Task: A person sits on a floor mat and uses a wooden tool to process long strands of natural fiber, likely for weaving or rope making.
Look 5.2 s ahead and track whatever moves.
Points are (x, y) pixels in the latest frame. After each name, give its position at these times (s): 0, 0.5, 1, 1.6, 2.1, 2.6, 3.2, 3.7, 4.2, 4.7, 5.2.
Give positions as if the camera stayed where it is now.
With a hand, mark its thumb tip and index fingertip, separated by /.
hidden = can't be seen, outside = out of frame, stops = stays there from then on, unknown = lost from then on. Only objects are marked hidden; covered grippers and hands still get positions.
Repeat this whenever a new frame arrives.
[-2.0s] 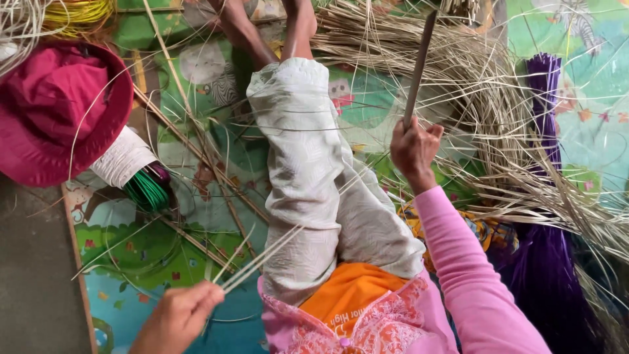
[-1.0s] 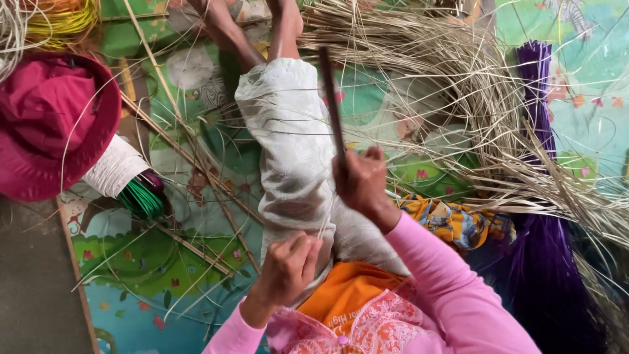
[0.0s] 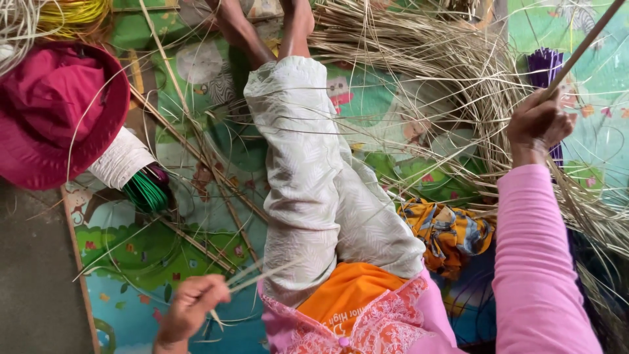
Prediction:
long flat dark wooden tool: (582, 49) (262, 177) (414, 57) (486, 118) (390, 92) (372, 101) (264, 80) (262, 110) (383, 28) (278, 103) (277, 103)
small bunch of pale fiber strands: (260, 273) (286, 253) (274, 235) (129, 328) outside stops
small bunch of pale fiber strands: (297, 120) (297, 120) (297, 120) (297, 120) (297, 120) (276, 142) (306, 167) (298, 182) (332, 174) (317, 194) (318, 194)
left hand: (222, 290)/(226, 300) (289, 230)/(291, 237) (248, 269)/(245, 287) (95, 333)/(87, 351) (213, 127)/(214, 114) (225, 153)/(232, 159) (283, 180)/(280, 180) (279, 205)/(280, 209) (264, 230)/(258, 246) (288, 216)/(277, 231) (290, 215)/(281, 230)
right hand: (549, 83)/(533, 96) (293, 228)/(289, 228) (366, 126)/(363, 141) (490, 97)/(492, 92) (362, 161)/(356, 152) (331, 159)/(325, 169) (276, 175)/(284, 186) (267, 182)/(284, 193) (356, 102)/(360, 112) (304, 190)/(303, 196) (293, 192)/(298, 204)

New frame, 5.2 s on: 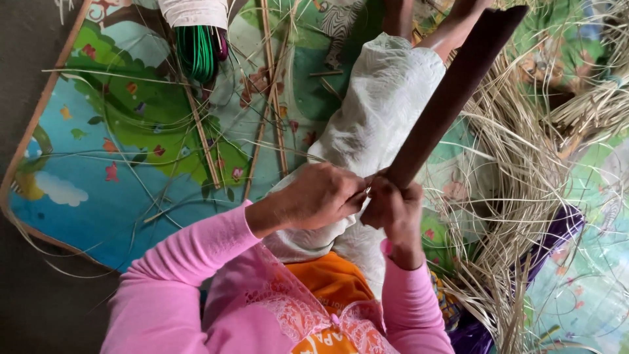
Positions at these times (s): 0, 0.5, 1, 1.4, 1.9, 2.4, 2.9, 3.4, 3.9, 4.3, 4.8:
long flat dark wooden tool: (452, 103) (497, 114) (488, 119) (437, 133) (552, 136) (538, 120) (494, 140) (579, 165) (425, 130) (484, 114) (562, 160)
small bunch of pale fiber strands: (368, 189) (367, 185) (369, 180) (356, 194) (363, 219) (413, 184) (383, 188) (375, 210) (356, 194) (364, 207) (364, 186)
left hand: (366, 196)/(342, 200) (356, 210)/(338, 215) (346, 198)/(322, 205) (362, 202)/(339, 206) (340, 232)/(314, 241) (394, 204)/(412, 194) (383, 195)/(379, 200) (344, 215)/(330, 220) (359, 202)/(353, 208) (360, 221)/(345, 229) (337, 194)/(334, 204)
right hand: (381, 179)/(372, 191) (404, 151)/(393, 167) (431, 172)/(414, 165) (366, 179)/(364, 195) (466, 158)/(464, 158) (432, 179)/(425, 187) (408, 173)/(405, 179) (519, 173)/(510, 177) (367, 185)/(364, 204) (419, 154)/(415, 155) (468, 183)/(464, 170)

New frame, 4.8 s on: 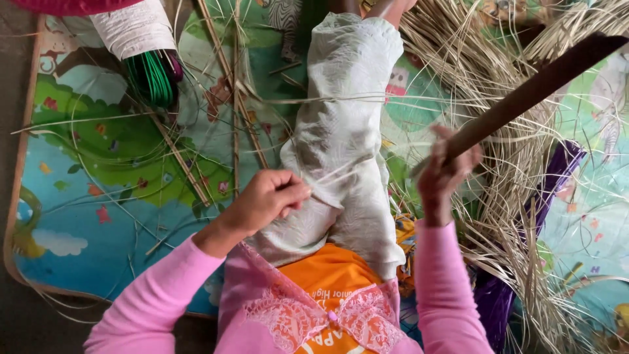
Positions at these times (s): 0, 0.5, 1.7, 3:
long flat dark wooden tool: (526, 96) (416, 128) (382, 91) (362, 109)
small bunch of pale fiber strands: (339, 174) (334, 183) (331, 169) (336, 191)
left hand: (306, 192)/(306, 202) (327, 186)/(324, 194) (332, 196)/(324, 205) (335, 205)/(331, 209)
right hand: (440, 144)/(434, 132) (351, 151)/(350, 171) (346, 152)/(339, 150) (344, 180)/(344, 185)

